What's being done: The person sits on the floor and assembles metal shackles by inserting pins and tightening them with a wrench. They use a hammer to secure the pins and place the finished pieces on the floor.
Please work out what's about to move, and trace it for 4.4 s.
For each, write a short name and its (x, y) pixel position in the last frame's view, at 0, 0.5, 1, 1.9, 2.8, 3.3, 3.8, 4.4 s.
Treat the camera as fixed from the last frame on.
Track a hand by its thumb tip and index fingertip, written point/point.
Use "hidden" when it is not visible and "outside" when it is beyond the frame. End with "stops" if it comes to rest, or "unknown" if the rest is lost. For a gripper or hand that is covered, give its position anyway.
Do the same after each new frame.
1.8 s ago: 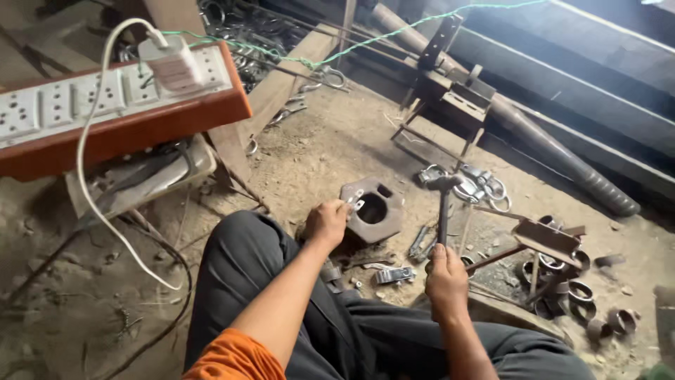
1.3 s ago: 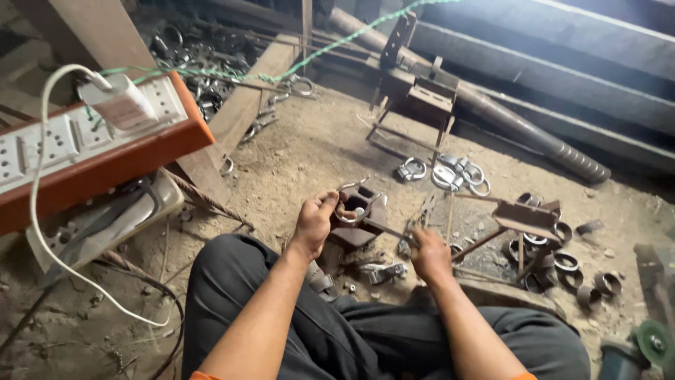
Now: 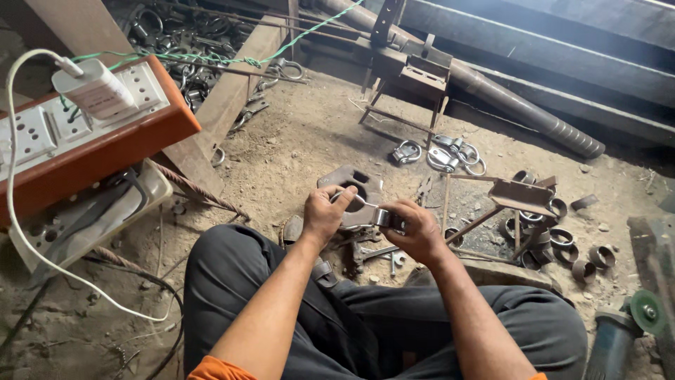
steel U-shaped shackle bow: (348, 209) (352, 208) (353, 207) (352, 206) (341, 191) (340, 198) (334, 198) (332, 197)
metal-handled hammer: (380, 252) (380, 252) (380, 252) (380, 252) (380, 252) (377, 250) (367, 253) (368, 207)
left hand: (354, 188)/(354, 198) (364, 194)/(357, 205) (361, 192)/(356, 203) (363, 194)/(356, 204) (334, 191)/(334, 190) (334, 206)/(331, 205) stops
right hand: (386, 230)/(381, 207) (379, 231)/(375, 194) (381, 232)/(377, 194) (381, 233)/(376, 196) (406, 232)/(402, 211) (385, 249)/(383, 245) (375, 246)/(378, 247) (384, 226)/(376, 238)

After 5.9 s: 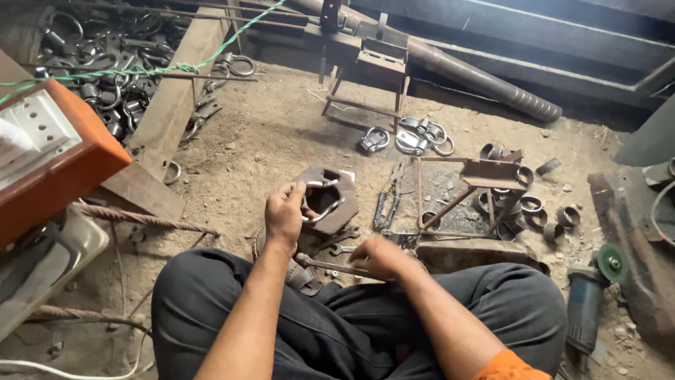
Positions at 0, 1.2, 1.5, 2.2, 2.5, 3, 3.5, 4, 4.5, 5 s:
steel U-shaped shackle bow: (310, 197) (324, 207) (327, 207) (330, 207) (332, 203) (325, 206) (325, 206) (319, 204) (322, 205) (325, 205)
folded steel strap bracket: hidden (357, 225) (356, 222) (357, 221) (350, 214) (339, 225) (341, 227) (336, 221) (340, 226) (339, 227)
left hand: (300, 182)/(311, 189) (323, 191)/(324, 199) (334, 196)/(331, 203) (337, 199)/(339, 205) (320, 192)/(327, 205) (308, 190)/(323, 203) (302, 189)/(315, 204) (294, 186)/(308, 201) (298, 186)/(309, 203) (301, 187)/(312, 205)
right hand: (357, 267)/(354, 262) (361, 226)/(355, 217) (364, 225)/(356, 215) (352, 224)/(348, 218) (355, 214)/(345, 215) (339, 222)/(332, 228) (346, 225)/(338, 227) (341, 226)/(336, 223) (337, 231)/(332, 215) (343, 229)/(336, 216)

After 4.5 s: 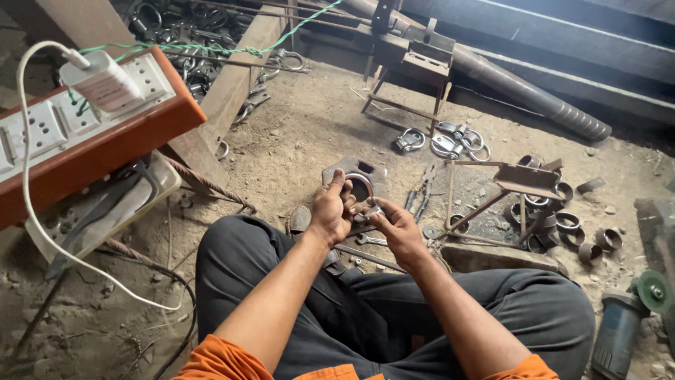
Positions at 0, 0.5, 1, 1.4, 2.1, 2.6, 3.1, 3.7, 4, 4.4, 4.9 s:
steel U-shaped shackle bow: (358, 189) (361, 189) (363, 191) (367, 193) (351, 199) (354, 201) (359, 201) (361, 202) (361, 207) stops
left hand: (337, 170)/(346, 186) (340, 170)/(349, 187) (345, 172)/(352, 190) (349, 174)/(355, 191) (364, 184)/(352, 200) (369, 191)/(353, 207) (366, 188)/(362, 205) (358, 184)/(359, 193) (362, 185)/(356, 195) (363, 186)/(353, 197) (365, 188)/(360, 201)
right hand: (370, 215)/(365, 200) (375, 213)/(369, 202) (374, 211)/(371, 203) (375, 208)/(371, 204) (365, 227)/(371, 188) (364, 226)/(371, 192) (365, 214)/(384, 191) (367, 222)/(380, 184) (383, 220)/(377, 186) (386, 218)/(375, 190) (370, 222)/(371, 203)

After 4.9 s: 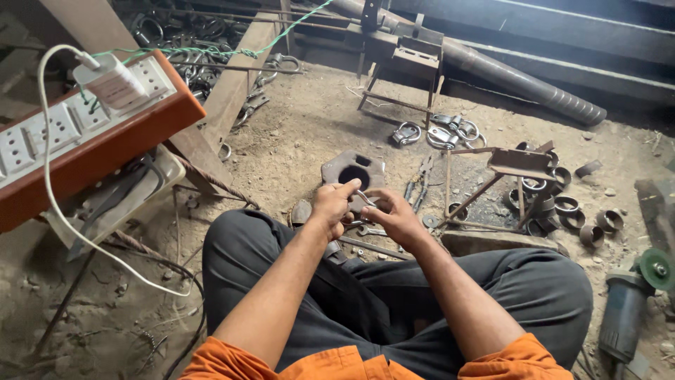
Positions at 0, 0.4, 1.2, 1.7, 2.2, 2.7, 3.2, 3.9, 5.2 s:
steel U-shaped shackle bow: (358, 198) (359, 198) (354, 198) (354, 199) (356, 197) (354, 194) (363, 203) (358, 194) (352, 180)
folded steel strap bracket: (371, 210) (372, 208) (368, 209) (373, 209) (377, 209) (372, 203) (385, 211) (378, 201) (378, 195)
left hand: (357, 179)/(353, 192) (359, 179)/(355, 193) (354, 182)/(351, 195) (350, 176)/(345, 187) (354, 177)/(347, 189) (361, 176)/(357, 194) (364, 175)/(360, 190) (359, 168)/(349, 189) (337, 155)/(345, 172)
right hand: (363, 211)/(363, 194) (363, 211)/(367, 194) (359, 210)/(370, 191) (368, 210)/(372, 180) (372, 212)/(373, 175) (363, 202)/(381, 175) (389, 203)/(375, 168) (378, 201)/(377, 205) (369, 201)/(373, 184)

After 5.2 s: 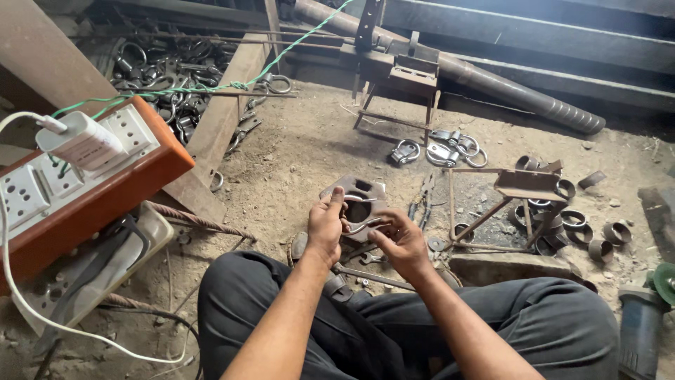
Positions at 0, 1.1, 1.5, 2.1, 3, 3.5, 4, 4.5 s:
steel U-shaped shackle bow: (352, 212) (330, 218) (334, 221) (337, 225) (358, 211) (358, 207) stops
metal-handled hammer: (376, 278) (393, 240) (380, 247) (378, 246) (444, 224) (408, 218) (402, 209) (386, 225)
folded steel strap bracket: (381, 226) (394, 258) stops
left hand: (336, 187)/(345, 204) (326, 219)/(322, 219) (326, 222)/(322, 223) (335, 222)/(332, 223) (355, 208)/(350, 208) (356, 203)/(356, 202) (349, 205)/(352, 215) (354, 208)/(353, 210)
right hand: (372, 235)/(376, 215) (396, 249)/(397, 256) (376, 247)/(372, 247) (374, 244)/(371, 246) (432, 213)/(428, 207) (400, 222)/(404, 211) (400, 222)/(400, 206) (387, 224)/(388, 207)

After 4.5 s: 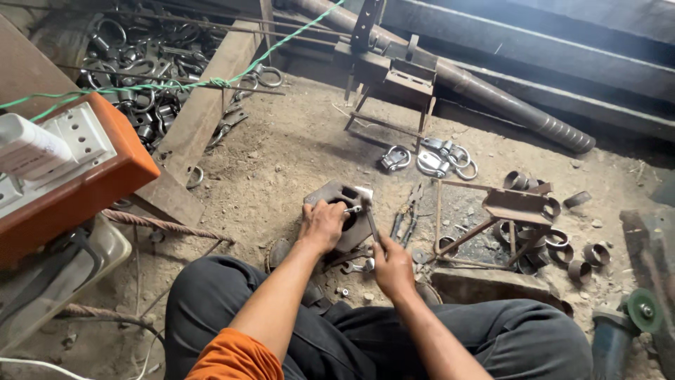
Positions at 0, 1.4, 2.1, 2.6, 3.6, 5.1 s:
steel U-shaped shackle bow: (347, 211) (342, 209) (371, 221) (347, 213) (349, 213) (336, 219)
metal-handled hammer: (377, 236) (418, 229) (413, 230) (411, 228) (478, 202) (415, 246)
left hand: (345, 215)/(344, 216) (341, 202)/(341, 202) (375, 231)/(375, 224) (344, 208)/(345, 210) (345, 214)/(339, 217) (324, 202)/(335, 216)
right hand: (378, 235)/(381, 218) (407, 225)/(409, 218) (399, 221)/(392, 222) (406, 224)/(411, 214) (461, 224)/(442, 226) (380, 270)/(370, 250)

